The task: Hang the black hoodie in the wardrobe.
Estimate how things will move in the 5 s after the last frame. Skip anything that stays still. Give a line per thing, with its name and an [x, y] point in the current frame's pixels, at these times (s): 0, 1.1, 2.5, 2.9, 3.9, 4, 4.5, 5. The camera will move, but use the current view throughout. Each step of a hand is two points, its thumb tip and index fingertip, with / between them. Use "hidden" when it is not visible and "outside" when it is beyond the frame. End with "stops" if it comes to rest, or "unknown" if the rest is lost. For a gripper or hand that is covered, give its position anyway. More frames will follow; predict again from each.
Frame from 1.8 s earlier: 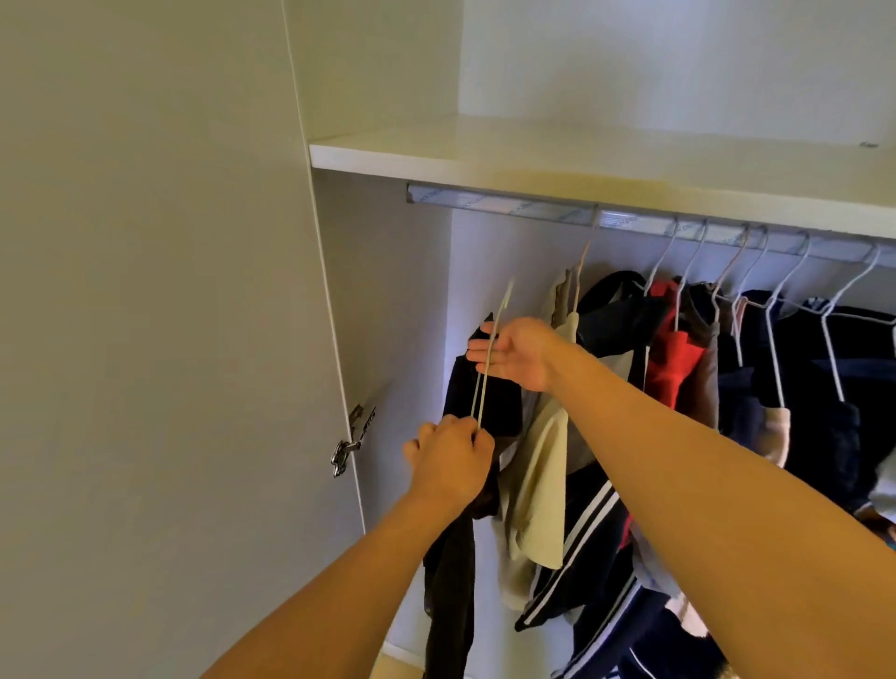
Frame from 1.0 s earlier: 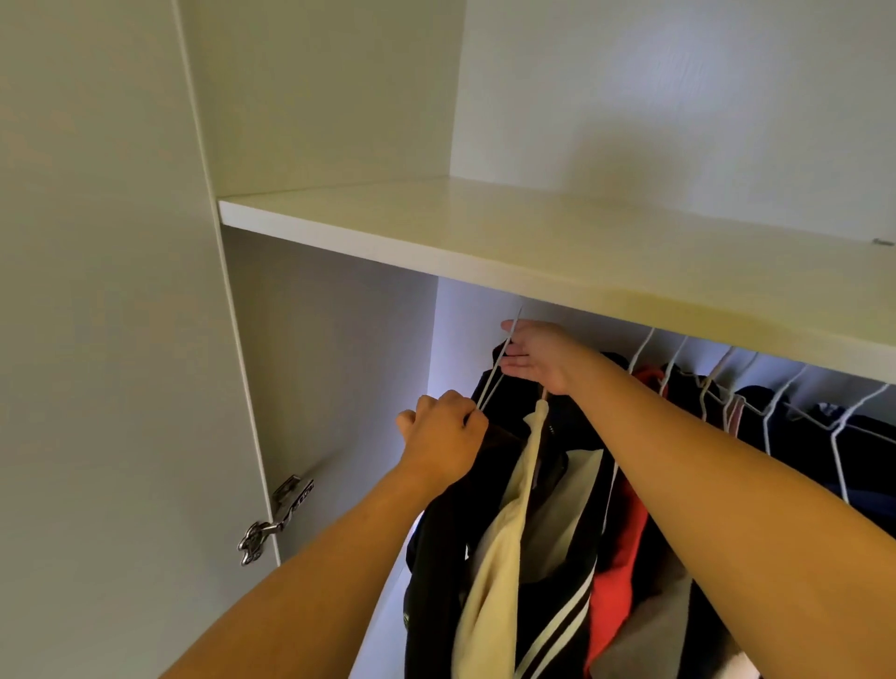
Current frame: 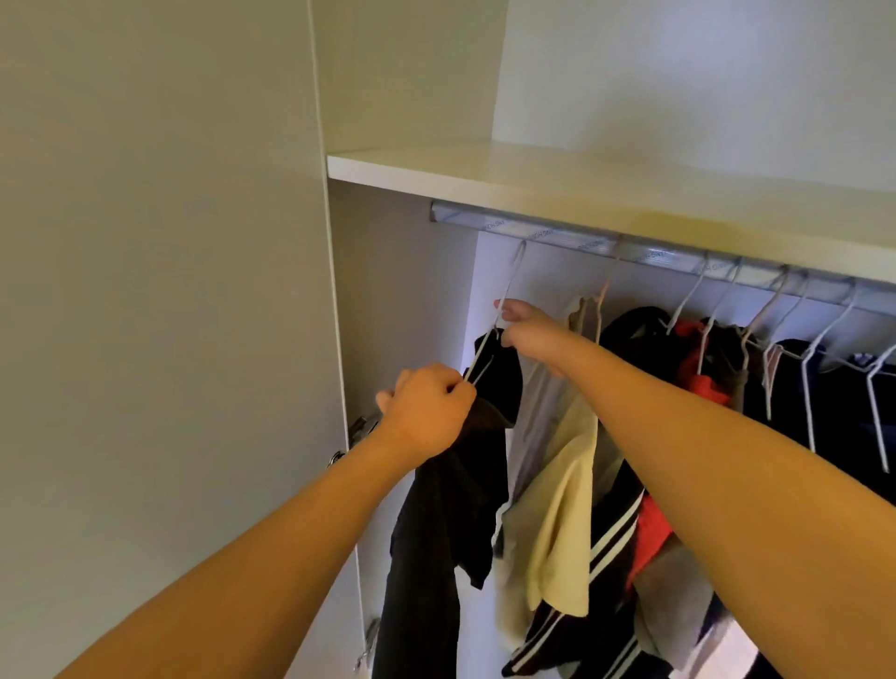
black garment on white hanger: [448, 504] outside [470, 507] [478, 474] [501, 450] [501, 451] [501, 464] [503, 468]
left hand: [453, 380]/[448, 409] [405, 468]/[415, 465] [501, 437]/[479, 413] [494, 397]/[501, 349] [522, 361]/[523, 340] [525, 361]/[526, 341] [532, 373]/[531, 352] [531, 375]/[518, 353]
right hand: [507, 343]/[494, 308] [513, 515]/[513, 542] [504, 321]/[489, 322] [536, 312]/[528, 301] [570, 301]/[559, 285] [573, 306]/[563, 287] [571, 304]/[571, 304] [572, 306]/[566, 304]

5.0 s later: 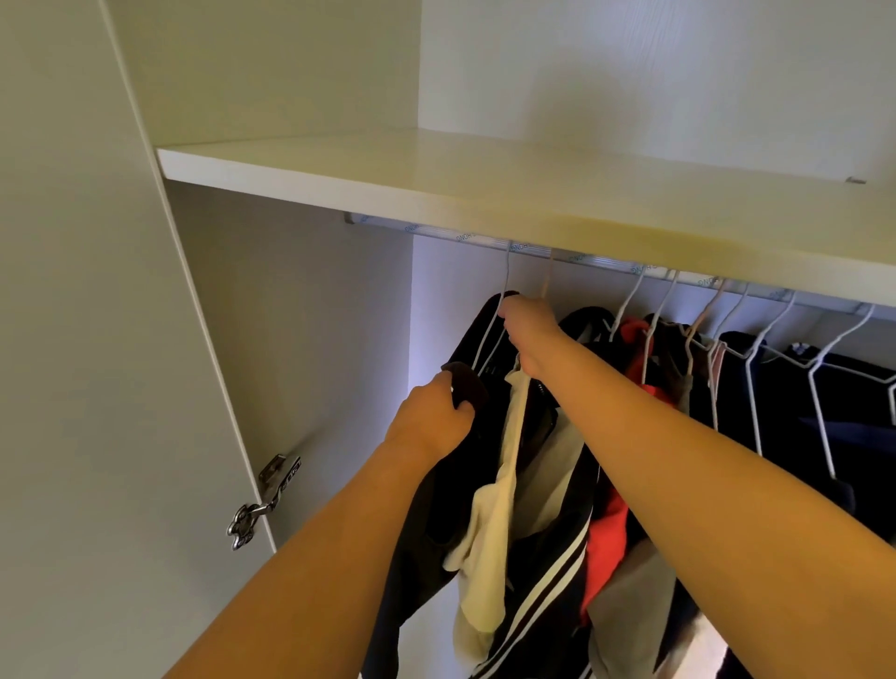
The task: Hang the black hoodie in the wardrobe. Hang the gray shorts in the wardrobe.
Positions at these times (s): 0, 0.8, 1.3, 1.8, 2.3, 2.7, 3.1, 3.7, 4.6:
gray shorts: hidden hidden outside outside outside outside outside [17, 676] outside
left hand: [467, 396]/[453, 370] [278, 572]/[283, 546] outside outside outside outside outside outside outside
right hand: [507, 314]/[499, 314] [348, 521]/[352, 470] outside outside outside outside outside outside outside

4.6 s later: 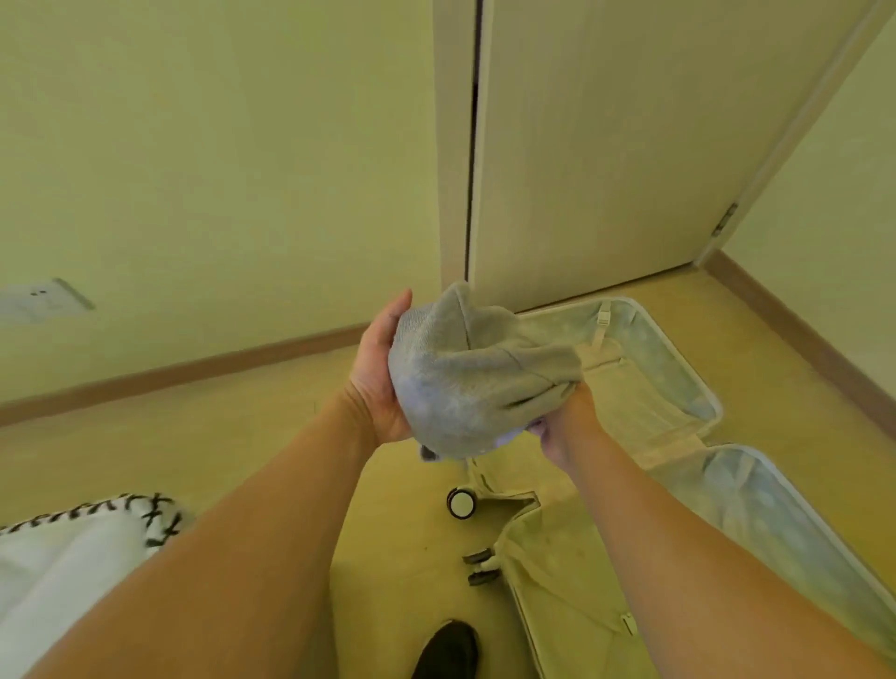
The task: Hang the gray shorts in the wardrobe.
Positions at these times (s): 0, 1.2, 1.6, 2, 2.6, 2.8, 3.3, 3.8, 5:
gray shorts: [473, 375] outside outside outside outside outside outside hidden hidden
left hand: [418, 296]/[480, 327] outside outside outside unknown
right hand: [550, 375]/[529, 374] outside outside outside outside outside unknown

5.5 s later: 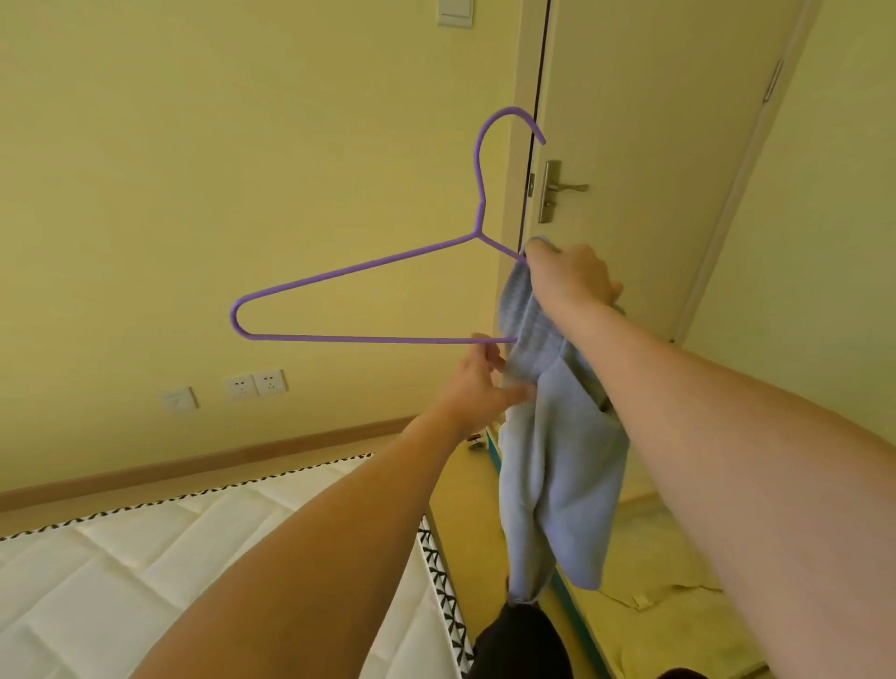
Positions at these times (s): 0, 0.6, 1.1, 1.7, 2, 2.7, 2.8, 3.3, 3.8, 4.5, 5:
gray shorts: [563, 420] [498, 463] [499, 445] [504, 430] [508, 434] [679, 407] [753, 433] outside hidden hidden hidden
purple hanger: [462, 273] [488, 344] [484, 315] [535, 285] [518, 293] [750, 217] [866, 207] hidden hidden hidden hidden
left hand: [533, 391]/[512, 360] [386, 470]/[363, 454] [384, 347]/[392, 352] [404, 323]/[422, 308] [470, 334]/[452, 333] [669, 250]/[663, 254] [755, 245]/[768, 240] outside unknown
right hand: [544, 240]/[534, 274] [554, 300]/[566, 341] [548, 286]/[565, 327] [607, 280]/[607, 318] [595, 277]/[593, 317] [833, 244]/outside outside unknown

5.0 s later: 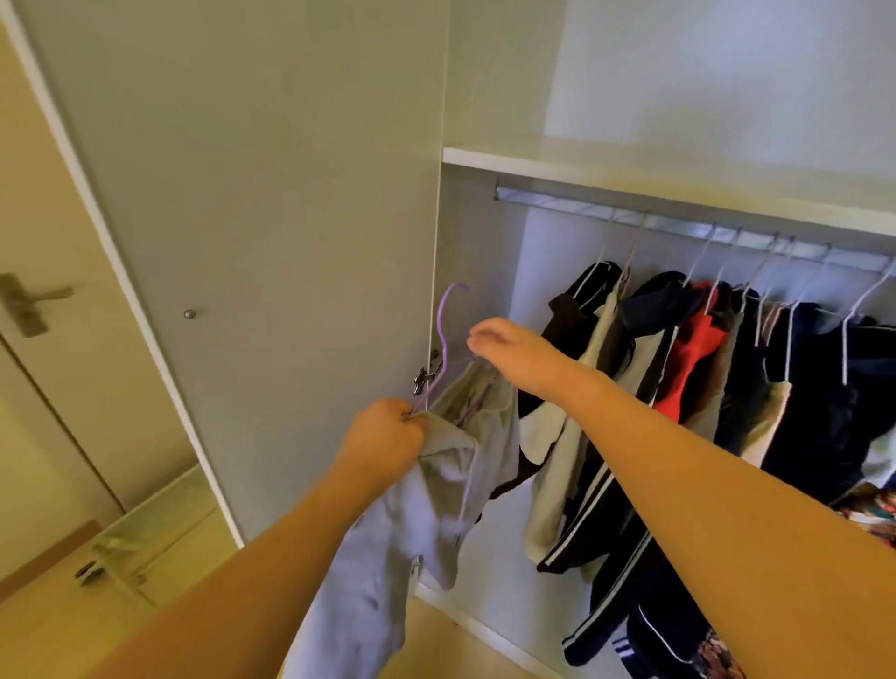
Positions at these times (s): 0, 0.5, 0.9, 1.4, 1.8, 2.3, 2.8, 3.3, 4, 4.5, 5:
black garment on white hanger: [567, 325] [567, 325] [517, 396] [549, 397] [552, 386] [556, 346] stops
gray shorts: [413, 511] [431, 448] [413, 425] [439, 397] [488, 358] [504, 354] [520, 333] [512, 343] [505, 326] [509, 333] [509, 333]
purple hanger: [442, 361] [443, 308] [440, 281] [465, 258] [506, 243] [532, 226] [551, 220] [544, 236] [542, 236] [546, 241] [546, 241]
left hand: [415, 421]/[408, 434] [417, 357]/[414, 359] [418, 321]/[415, 324] [452, 301]/[445, 302] [494, 282]/[491, 287] [526, 263]/[517, 269] [548, 248]/[541, 251] [539, 268]/[531, 273] [534, 276]/[504, 264] [488, 288]/[466, 268] [335, 346]/[281, 287]
right hand: [467, 340]/[464, 335] [537, 359]/[522, 325] [531, 371]/[519, 341] [554, 361]/[556, 349] [568, 354]/[570, 348] [587, 309]/[582, 292] [578, 288]/[583, 270] [574, 285]/[577, 267] [564, 295]/[568, 279] [543, 321]/[548, 298] [446, 350]/[452, 311]

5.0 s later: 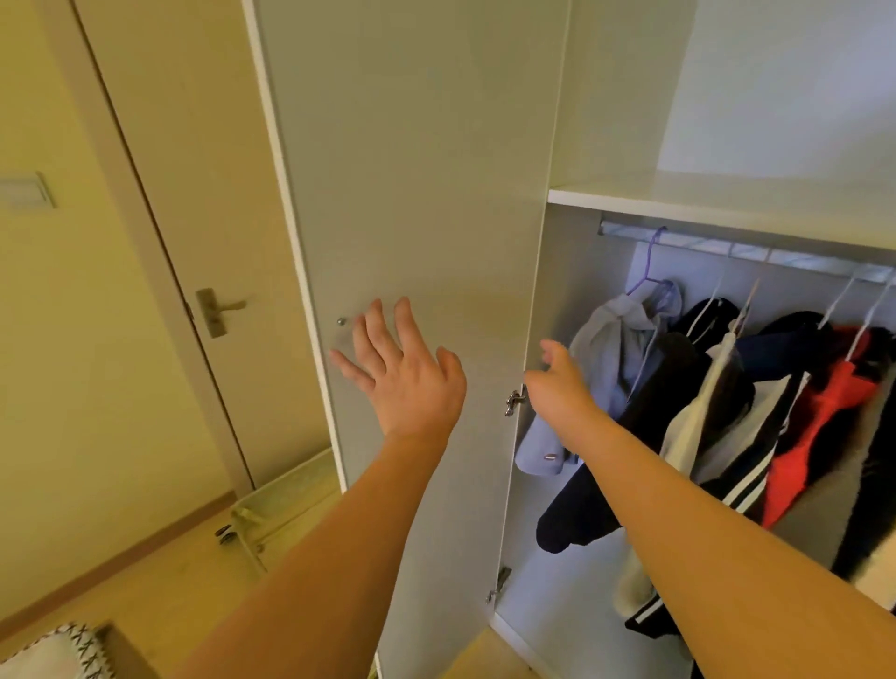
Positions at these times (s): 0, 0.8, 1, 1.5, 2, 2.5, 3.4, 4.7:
white wardrobe door: [420, 280] [443, 308] [493, 305] [639, 276] [653, 231] [651, 246] [685, 324] [685, 324]
left hand: [439, 357]/[403, 305] [341, 330]/[334, 309] [449, 349]/[457, 344] [820, 344]/[755, 359] [864, 319]/[771, 344] [845, 304]/[773, 323] [886, 364]/[892, 336] outside
right hand: [535, 370]/[543, 336] [547, 375]/[556, 338] [607, 388]/[620, 351] [835, 429]/[853, 387] [884, 430]/[894, 416] [863, 430]/[886, 411] outside unknown

